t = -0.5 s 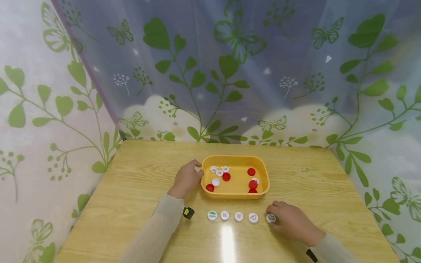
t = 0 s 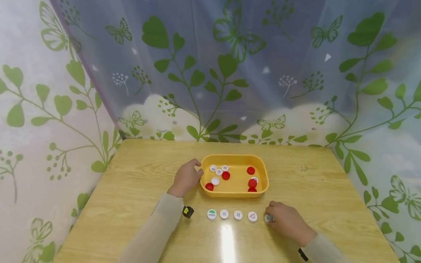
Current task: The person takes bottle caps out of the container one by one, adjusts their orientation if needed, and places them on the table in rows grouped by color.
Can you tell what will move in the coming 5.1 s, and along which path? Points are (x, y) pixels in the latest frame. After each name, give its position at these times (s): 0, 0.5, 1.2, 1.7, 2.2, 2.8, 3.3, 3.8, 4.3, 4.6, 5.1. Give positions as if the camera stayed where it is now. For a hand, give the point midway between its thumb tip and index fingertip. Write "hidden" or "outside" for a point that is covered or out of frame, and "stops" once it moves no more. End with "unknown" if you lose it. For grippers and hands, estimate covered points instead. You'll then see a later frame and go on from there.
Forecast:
white bottle cap with blue print: (255, 179) (255, 179) (255, 179) (255, 179) hidden hidden hidden hidden hidden hidden (242, 180)
right hand: (265, 217) (264, 215) (254, 181) (243, 162) unknown

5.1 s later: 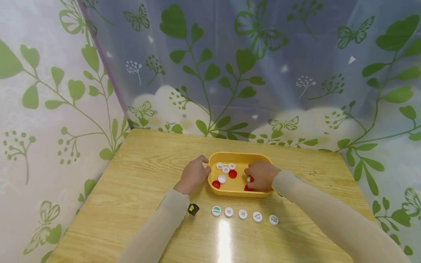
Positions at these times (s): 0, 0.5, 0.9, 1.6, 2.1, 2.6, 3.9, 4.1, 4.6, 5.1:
white bottle cap with blue print: (249, 179) (243, 177) (240, 173) (234, 166) (227, 193) (215, 224) (212, 228) stops
right hand: (249, 179) (241, 177) (237, 174) (231, 168) (226, 192) (216, 220) (214, 223) (214, 223) (215, 226) (217, 207)

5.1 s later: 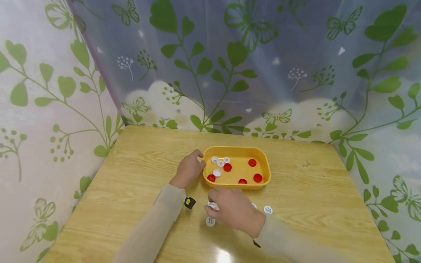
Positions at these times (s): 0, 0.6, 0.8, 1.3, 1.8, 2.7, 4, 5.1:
plain white bottle cap: (217, 172) (217, 172) (217, 172) (217, 172) (217, 172) hidden (222, 189) (226, 222)
right hand: (211, 200) (223, 159) (223, 163) (218, 170) (216, 172) (218, 172) (220, 188) (225, 219)

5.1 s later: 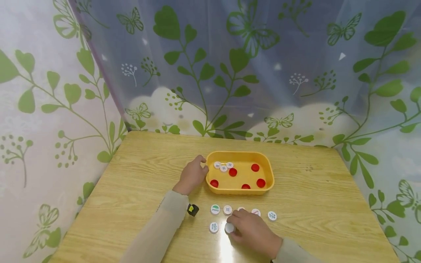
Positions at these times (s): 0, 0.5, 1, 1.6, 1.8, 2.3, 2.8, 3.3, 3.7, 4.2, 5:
right hand: (229, 224) (228, 222) (231, 192) (231, 158) (228, 160) (222, 166) (224, 167) (222, 166) (222, 165) (221, 166) (218, 163)

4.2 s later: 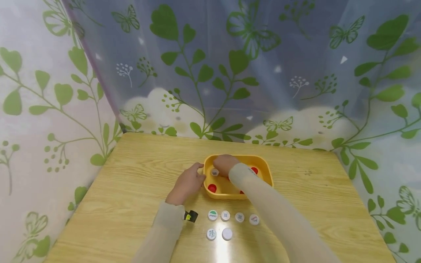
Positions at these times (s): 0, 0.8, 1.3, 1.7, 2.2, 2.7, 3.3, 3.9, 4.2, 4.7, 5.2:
white bottle cap with QR code: hidden (218, 166) (242, 232) stops
right hand: (218, 169) (217, 168) (241, 229) (242, 232) (242, 233) (242, 199) (219, 169) (214, 171) stops

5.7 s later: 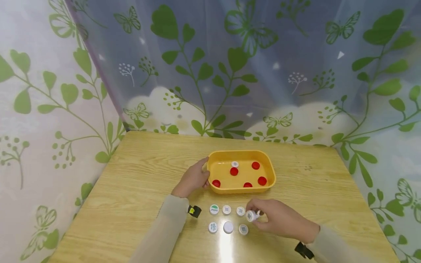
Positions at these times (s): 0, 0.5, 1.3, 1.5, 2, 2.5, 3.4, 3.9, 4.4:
white bottle cap with QR code: (251, 216) (263, 229) (258, 231) stops
right hand: (246, 211) (257, 225) (254, 228) (253, 227) (254, 228) (256, 194) (240, 160) (232, 164) (232, 165)

